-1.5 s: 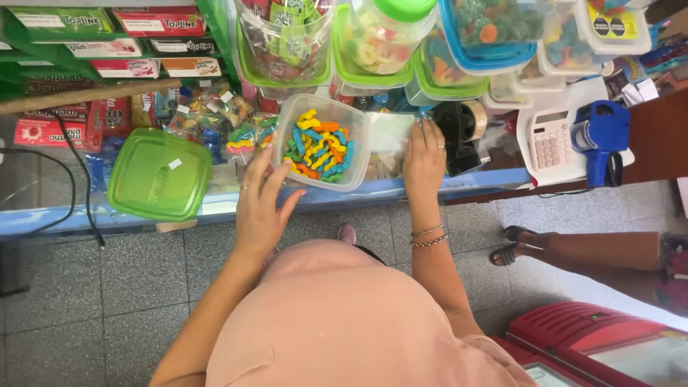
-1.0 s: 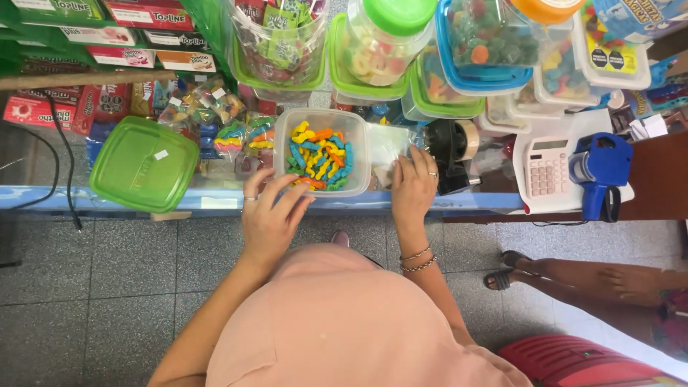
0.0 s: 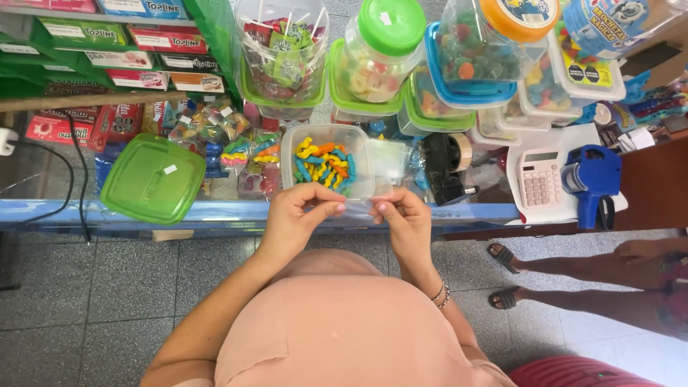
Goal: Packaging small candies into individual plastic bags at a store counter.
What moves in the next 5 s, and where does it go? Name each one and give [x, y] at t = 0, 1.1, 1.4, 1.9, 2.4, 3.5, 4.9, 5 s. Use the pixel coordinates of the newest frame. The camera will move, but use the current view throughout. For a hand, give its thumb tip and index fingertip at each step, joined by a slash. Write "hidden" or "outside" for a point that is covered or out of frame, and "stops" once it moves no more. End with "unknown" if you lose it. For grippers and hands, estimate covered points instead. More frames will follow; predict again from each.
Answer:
small clear plastic bag: [359, 209] [349, 203] [351, 197] [356, 204] [358, 213] [342, 202] [344, 190] [346, 192]
left hand: [344, 205]/[344, 199] [335, 192]/[328, 161] [337, 188]/[341, 184] [342, 195]/[348, 187] [350, 206]/[350, 200] [332, 190]/[329, 184] [339, 173]/[341, 157] [341, 175]/[342, 165]
right hand: [377, 202]/[376, 198] [368, 198]/[367, 191] [374, 190]/[366, 191] [377, 191]/[375, 190] [376, 202]/[372, 202] [358, 197]/[359, 191] [364, 192]/[362, 189] [364, 193]/[363, 190]

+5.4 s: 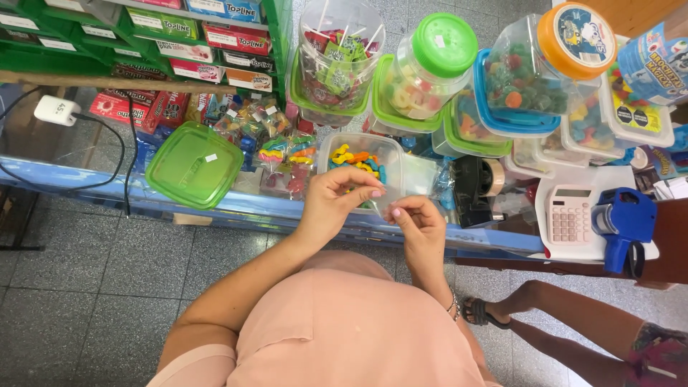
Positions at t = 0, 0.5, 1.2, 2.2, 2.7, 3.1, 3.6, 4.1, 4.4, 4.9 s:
small clear plastic bag: [383, 204] [383, 203] [379, 208] [384, 224] [388, 239] [381, 245] [381, 254] [392, 278] [395, 277] [367, 298]
left hand: [382, 189]/[378, 184] [379, 190]/[376, 181] [380, 199]/[380, 186] [380, 207]/[378, 201] [380, 221]/[370, 220] [371, 211]/[364, 223] [366, 225]/[368, 238] [368, 261]/[369, 272] [380, 274]/[377, 291] [363, 298]/[361, 310]
right hand: [393, 207]/[395, 205] [399, 205]/[399, 202] [386, 194]/[386, 195] [394, 199]/[397, 198] [393, 211]/[395, 212] [406, 215]/[400, 223] [396, 213]/[386, 220] [414, 238]/[403, 257] [406, 235]/[398, 253] [393, 276]/[383, 284]

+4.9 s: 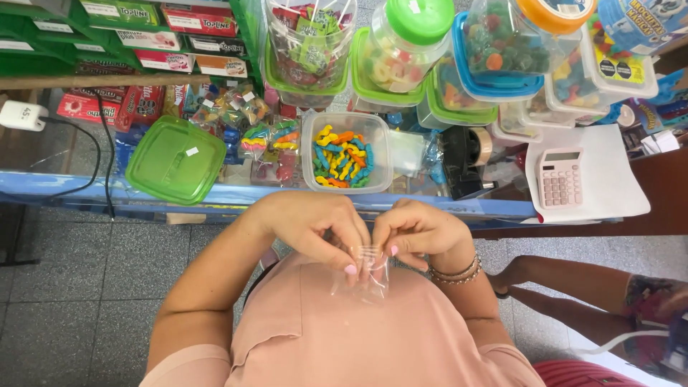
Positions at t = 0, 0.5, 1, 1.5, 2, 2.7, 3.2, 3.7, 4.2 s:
small clear plastic bag: [362, 273] [322, 160] [278, 170] [292, 176] [311, 183] [281, 175] [280, 174] [308, 192] [276, 171]
orange gummy worm: hidden hidden hidden [337, 149] [310, 185] [279, 174] [277, 173] [307, 186] [275, 164]
blue gummy worm: hidden hidden hidden hidden hidden hidden [337, 134] [306, 197] [272, 181]
left hand: [358, 272]/[357, 285] [338, 202]/[349, 108] [299, 189]/[295, 124] [310, 193]/[313, 137] [333, 196]/[340, 137] [307, 195]/[301, 129] [304, 196]/[299, 132] [326, 196]/[335, 141] [295, 187]/[295, 130]
right hand: [388, 250]/[378, 258] [347, 168]/[342, 173] [351, 145]/[349, 145] [349, 144]/[337, 138] [314, 180]/[310, 161] [347, 144]/[343, 138] [347, 142]/[350, 133] [296, 183]/[291, 174] [374, 149]/[374, 148]

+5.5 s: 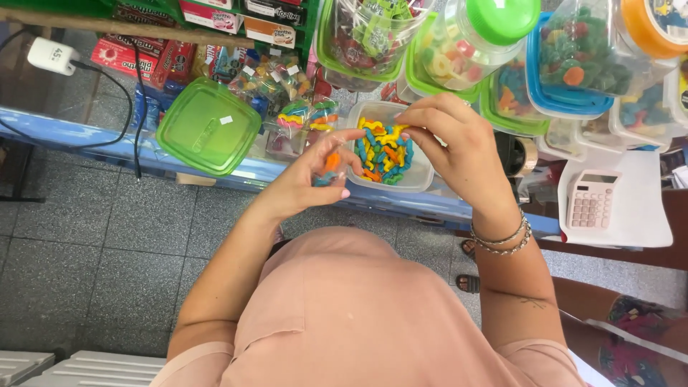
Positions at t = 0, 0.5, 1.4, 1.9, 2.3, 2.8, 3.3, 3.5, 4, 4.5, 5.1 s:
clear square tub of colorful gummy worms: [389, 147] [389, 147] [392, 153] [396, 157] [397, 157] [402, 155] [398, 160] [400, 160] [400, 163] [394, 163] [390, 162]
small clear plastic bag: [330, 170] [322, 146] [353, 156] [352, 158] [358, 157] [365, 155] [363, 154] [363, 156] [362, 164] [357, 171] [356, 174]
orange gummy worm: [332, 162] [328, 142] [351, 151] [349, 153] [353, 152] [356, 149] [355, 149] [356, 150] [353, 159] hidden hidden
blue gummy worm: [324, 178] [318, 157] hidden hidden hidden hidden hidden hidden [346, 174] [341, 180] [340, 183]
yellow gummy worm: [393, 133] [317, 142] [351, 158] [351, 159] [354, 160] [358, 155] [357, 155] [358, 156] [356, 164] [351, 171] [349, 173]
left hand: [347, 192]/[361, 131] [341, 166]/[355, 116] [353, 173]/[381, 142] [353, 173]/[378, 143] [354, 173]/[378, 146] [358, 170]/[382, 142] [359, 168]/[381, 141] [358, 168]/[381, 140] [357, 178]/[379, 147] [352, 182]/[374, 149] [350, 183]/[371, 152]
right hand: [404, 126]/[399, 126] [400, 119]/[395, 118] [411, 163]/[389, 169] [392, 174]/[366, 175] [409, 161]/[411, 171] [415, 170]/[391, 167] [392, 176]/[387, 180] [386, 180]/[384, 178] [383, 179]/[383, 181] stops

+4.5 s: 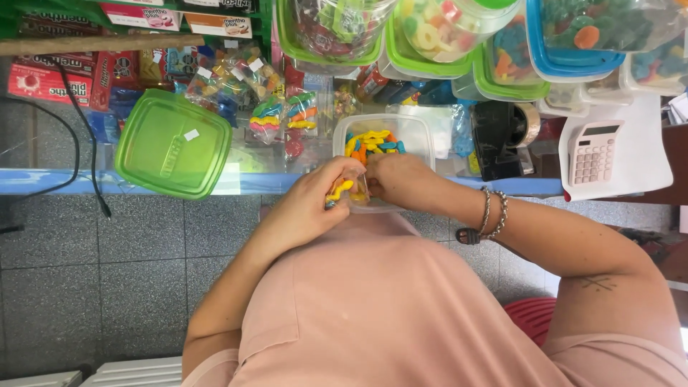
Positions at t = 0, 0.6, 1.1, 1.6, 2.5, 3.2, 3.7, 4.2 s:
small clear plastic bag: [346, 190] [345, 193] [349, 191] [350, 189] [383, 200] [406, 195] [390, 192] [388, 195]
orange gummy worm: hidden hidden hidden hidden hidden [416, 198] [394, 199] hidden
blue gummy worm: [330, 202] [329, 206] [333, 204] hidden hidden hidden [376, 190] hidden
yellow gummy worm: [340, 190] [338, 193] [342, 191] [343, 190] [381, 200] [411, 188] [394, 184] [399, 192]
pink gummy worm: hidden hidden hidden hidden [409, 202] [393, 182] [375, 176] [377, 189]
left hand: [342, 202]/[362, 162] [340, 204]/[359, 167] [343, 203]/[363, 168] [342, 203]/[361, 168] [386, 218]/[407, 174] [409, 200]/[420, 181] [392, 206]/[394, 173] [396, 201]/[398, 174]
right hand: [373, 186]/[372, 187] [370, 185]/[373, 187] [392, 178]/[391, 181] [373, 172]/[379, 176] [425, 201]/[418, 198] [445, 200]/[471, 203] [431, 188]/[457, 191] [421, 183]/[418, 184]

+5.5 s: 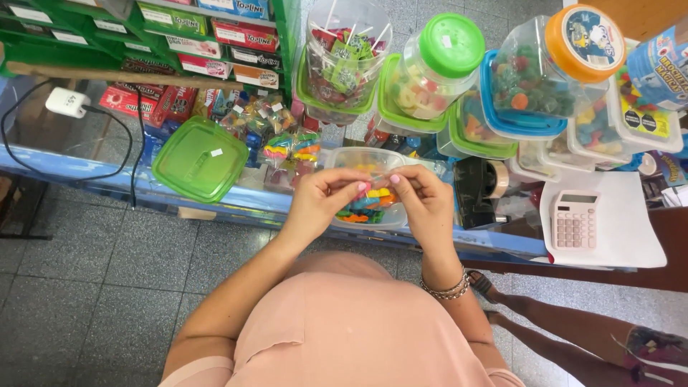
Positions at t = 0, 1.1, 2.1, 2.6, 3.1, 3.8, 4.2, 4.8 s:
small clear plastic bag: [374, 193] [377, 191] [488, 237] [491, 241] [495, 240] [504, 246] [466, 216] [413, 198]
orange gummy worm: [384, 201] hidden hidden hidden hidden hidden [475, 220] [429, 201]
yellow gummy worm: [377, 192] [384, 188] [493, 239] [498, 242] [501, 240] [510, 247] [470, 212] [421, 195]
pink gummy worm: [363, 190] [371, 192] [484, 233] [487, 237] [489, 237] [494, 239] [450, 210] [399, 197]
strip of clear tape: hidden hidden [502, 203] [507, 217] [507, 214] [537, 248] [471, 233] [414, 212]
left hand: [364, 187]/[370, 174] [374, 196]/[377, 178] [482, 238]/[490, 232] [486, 242]/[494, 236] [490, 243]/[497, 237] [497, 249]/[503, 240] [460, 223]/[463, 203] [416, 216]/[417, 195]
right hand: [391, 176]/[385, 175] [398, 185]/[389, 192] [503, 208]/[501, 208] [512, 226]/[507, 230] [507, 227]/[510, 232] [547, 239]/[545, 238] [474, 235]/[501, 219] [418, 207]/[443, 207]

